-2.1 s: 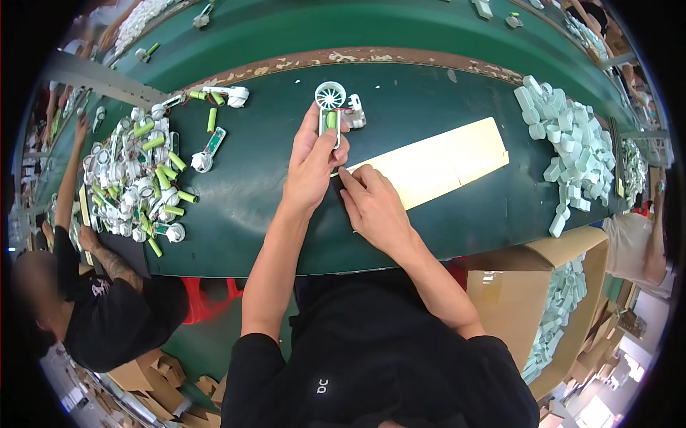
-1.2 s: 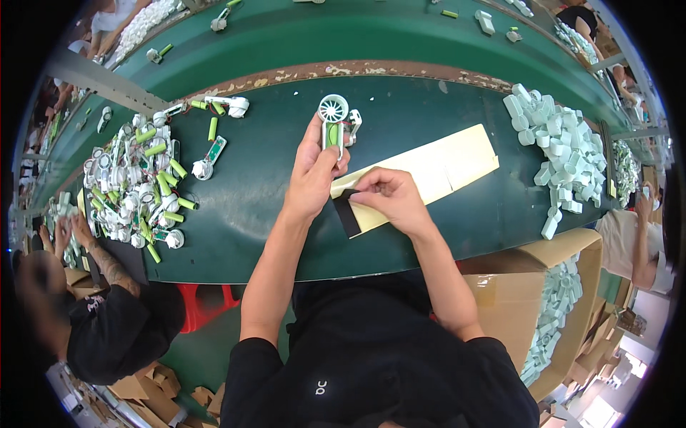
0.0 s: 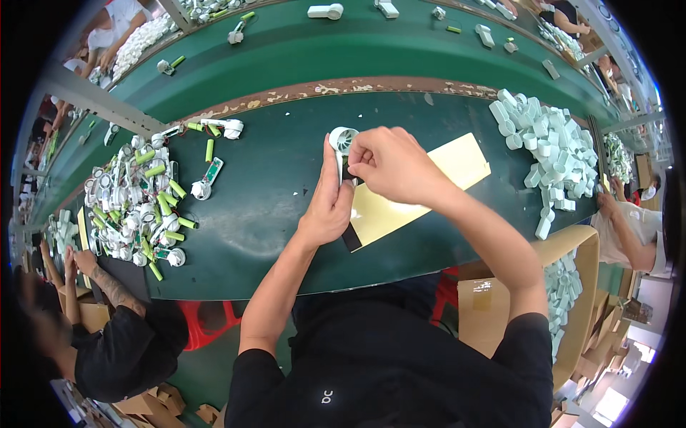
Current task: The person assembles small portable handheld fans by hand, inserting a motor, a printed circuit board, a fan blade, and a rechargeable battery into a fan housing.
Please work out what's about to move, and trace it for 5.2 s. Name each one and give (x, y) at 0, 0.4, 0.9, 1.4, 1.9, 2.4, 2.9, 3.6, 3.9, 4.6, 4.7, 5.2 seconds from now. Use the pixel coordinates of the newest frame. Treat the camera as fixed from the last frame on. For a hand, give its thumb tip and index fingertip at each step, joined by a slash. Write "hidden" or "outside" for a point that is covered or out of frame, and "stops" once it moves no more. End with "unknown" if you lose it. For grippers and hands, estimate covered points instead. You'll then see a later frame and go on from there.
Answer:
mint fan housing with round grille: (342, 149) (342, 149) (336, 148) (334, 150) (346, 151) (340, 155) (345, 157) (342, 155) (341, 157) (343, 158) (344, 159) (366, 160)
white fan motor and circuit board assembly: hidden hidden hidden (361, 152) (366, 164) (356, 168) (356, 175) (370, 164) (360, 167) (360, 160) (359, 160) (367, 161)
black foam adhesive pad: (349, 169) (349, 168) (348, 168) (347, 167) (346, 167) (334, 167) hidden hidden hidden hidden hidden hidden
left hand: (345, 184)/(330, 136) (346, 184)/(327, 138) (347, 182)/(332, 136) (342, 179)/(330, 134) (351, 178)/(341, 133) (339, 171)/(336, 146) (338, 167)/(340, 157) (337, 169)/(343, 152) (345, 166)/(349, 158) (349, 172)/(344, 143) (349, 173)/(342, 142) (356, 179)/(342, 137)
right hand: (360, 167)/(363, 167) (359, 168)/(360, 164) (351, 167)/(353, 167) (351, 154)/(378, 121) (377, 145)/(379, 142) (367, 161)/(368, 158) (369, 163)/(366, 173) (380, 169)/(385, 140) (364, 176)/(367, 144) (362, 166)/(365, 141) (360, 166)/(364, 140) (367, 162)/(367, 136)

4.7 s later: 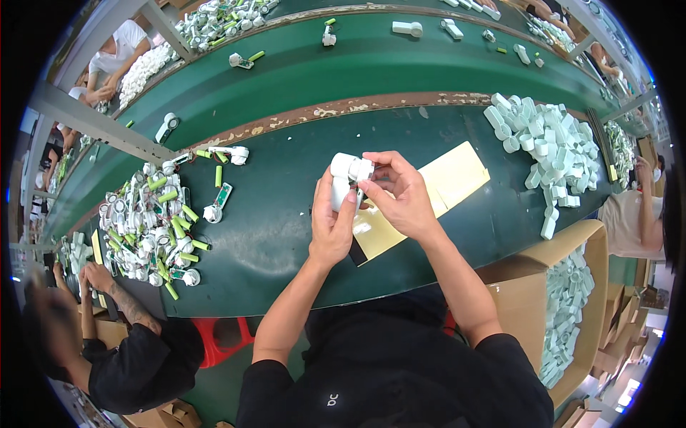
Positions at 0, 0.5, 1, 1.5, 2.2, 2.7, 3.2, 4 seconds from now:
mint fan housing with round grille: (341, 179) (343, 181) (360, 201) (358, 196) (313, 140) (309, 44) (357, 24) (357, 24)
white fan motor and circuit board assembly: (360, 178) (367, 179) (383, 207) (360, 172) (332, 132) hidden hidden hidden
left hand: (351, 191)/(343, 161) (359, 196)/(343, 157) (378, 214)/(377, 184) (378, 208)/(373, 193) (332, 142)/(334, 142) (338, 45)/(322, 50) (301, 158)/(296, 147) (321, 179)/(322, 169)
right hand: (361, 183)/(363, 158) (368, 179)/(366, 154) (386, 161)/(378, 171) (378, 150)/(371, 160) (389, 154)/(387, 159) (379, 166)/(380, 171) (384, 162)/(385, 165) (345, 213)/(351, 178)

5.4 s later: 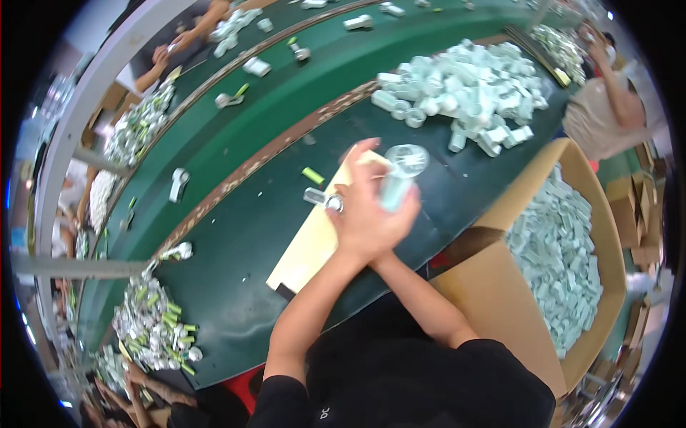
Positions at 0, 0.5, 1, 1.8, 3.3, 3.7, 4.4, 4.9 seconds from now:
mint fan housing with round grille: (400, 175) (248, 253) (268, 254) (262, 253) (267, 250) (265, 251) (256, 250) (237, 249)
white fan motor and circuit board assembly: (325, 200) (319, 196) (267, 245) (271, 239) (270, 239) (268, 239) (273, 228) (249, 236)
green cylindrical battery: (313, 175) (313, 175) (295, 261) (292, 254) (294, 246) (292, 247) (283, 247) (263, 242)
left hand: (399, 185)/(378, 158) (240, 246)/(251, 241) (247, 251)/(272, 241) (263, 264)/(267, 241) (272, 266)/(245, 232) (272, 266)/(242, 233) (259, 266)/(241, 230) (242, 259)/(226, 231)
right hand: (331, 205)/(334, 188) (331, 197)/(323, 180) (284, 232)/(252, 224) (290, 237)/(263, 219) (288, 238)/(262, 221) (285, 238)/(260, 220) (289, 234)/(274, 210) (298, 295)/(286, 282)

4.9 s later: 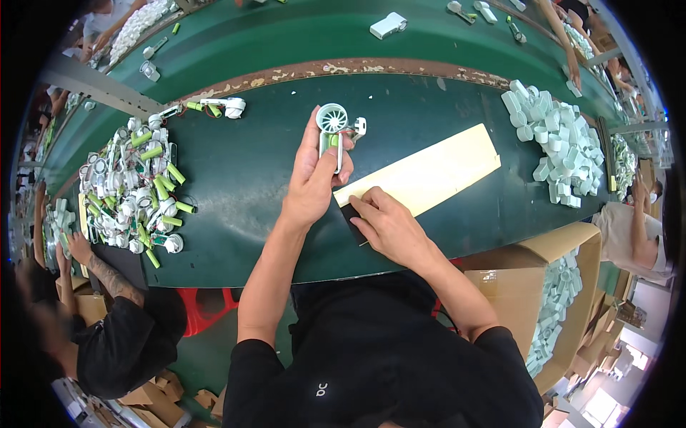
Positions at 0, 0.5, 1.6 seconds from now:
mint fan housing with round grille: (331, 134) (340, 136) (359, 147)
white fan motor and circuit board assembly: (358, 129) (364, 135) (383, 150)
green cylindrical battery: (332, 144) (340, 151) (356, 163)
black foam adhesive pad: (348, 213) (350, 217) (383, 182)
left hand: (334, 148)/(327, 107) (341, 164)/(327, 109) (354, 181)/(338, 115)
right hand: (357, 221)/(352, 201) (357, 217)/(359, 208) (386, 185)/(389, 176)

